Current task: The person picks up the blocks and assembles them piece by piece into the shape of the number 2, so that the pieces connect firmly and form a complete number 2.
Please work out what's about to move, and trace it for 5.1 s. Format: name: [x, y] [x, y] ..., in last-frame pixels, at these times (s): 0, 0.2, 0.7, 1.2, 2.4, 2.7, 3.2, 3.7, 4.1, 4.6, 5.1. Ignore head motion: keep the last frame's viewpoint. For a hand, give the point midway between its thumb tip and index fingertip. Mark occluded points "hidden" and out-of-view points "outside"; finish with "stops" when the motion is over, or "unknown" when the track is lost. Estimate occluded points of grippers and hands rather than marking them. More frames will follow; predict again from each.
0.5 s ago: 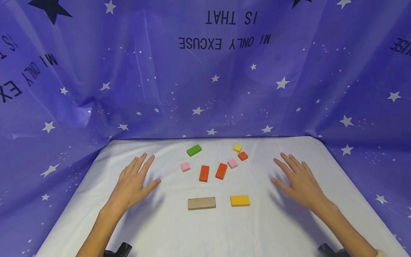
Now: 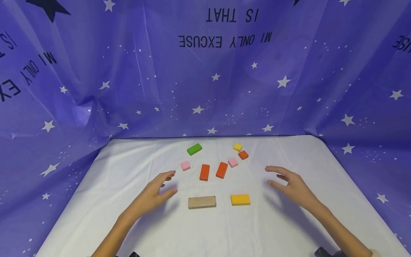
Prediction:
long plain wooden block: [202, 202] [202, 202] [202, 202] [202, 202] [208, 194] stops
yellow rectangular block: [240, 200] [240, 200] [240, 200] [240, 200] [241, 199] [241, 199] [241, 199] [236, 193] [233, 192] stops
left hand: [175, 181] [182, 188] [192, 197] [196, 200] [202, 196] stops
right hand: [266, 177] [260, 181] [248, 193] [244, 196] [243, 199] [242, 199] [243, 200] [238, 195] [234, 193] [231, 194] [222, 194]

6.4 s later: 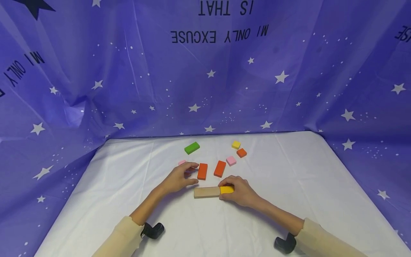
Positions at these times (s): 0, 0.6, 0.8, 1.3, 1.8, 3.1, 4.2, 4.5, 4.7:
left hand: [197, 174] [200, 170] [200, 170] [200, 172] [201, 178] [201, 179] [202, 181] [204, 188] [203, 192]

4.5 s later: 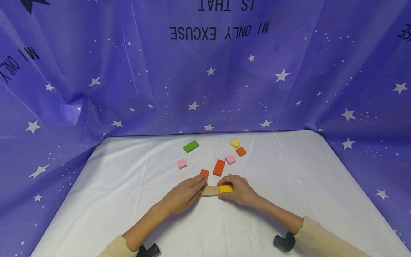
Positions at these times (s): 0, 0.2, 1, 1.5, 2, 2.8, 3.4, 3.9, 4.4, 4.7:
red-orange rectangular block: [219, 167] [219, 167] [219, 167] [219, 167] [219, 167] [216, 166] [210, 163] stops
right hand: [217, 193] [217, 192] [218, 186] [219, 170] [219, 169] [216, 167] [210, 164] stops

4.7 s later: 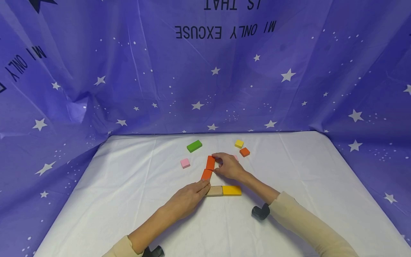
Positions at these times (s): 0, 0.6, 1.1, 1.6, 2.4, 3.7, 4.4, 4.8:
small pink square block: [234, 158] [234, 158] [234, 158] [234, 158] [233, 159] [220, 152] [212, 150] [210, 150]
right hand: [212, 164] [212, 162] [226, 154] [234, 158] [233, 160] [219, 152] [210, 150] [210, 150]

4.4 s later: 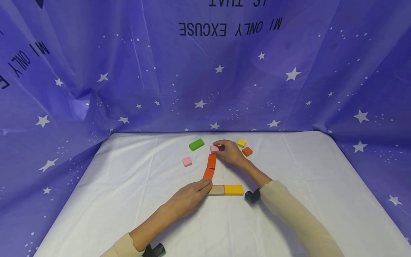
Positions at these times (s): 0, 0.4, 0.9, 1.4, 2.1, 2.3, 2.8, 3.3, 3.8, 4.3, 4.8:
right hand: [212, 149] [212, 149] [213, 150] [213, 151] [213, 151] [213, 151] [213, 151] [218, 147] [242, 144] [247, 151] [246, 151]

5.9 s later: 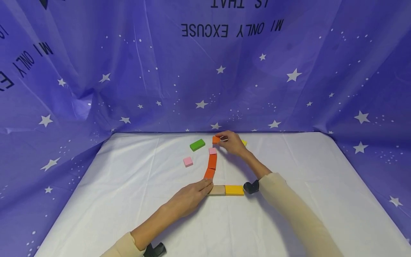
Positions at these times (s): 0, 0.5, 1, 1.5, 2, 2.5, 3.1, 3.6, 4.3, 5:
right hand: [216, 140] [213, 142] [213, 142] [211, 142] [210, 144] [211, 143] [212, 143] [214, 142] [240, 137] [243, 144]

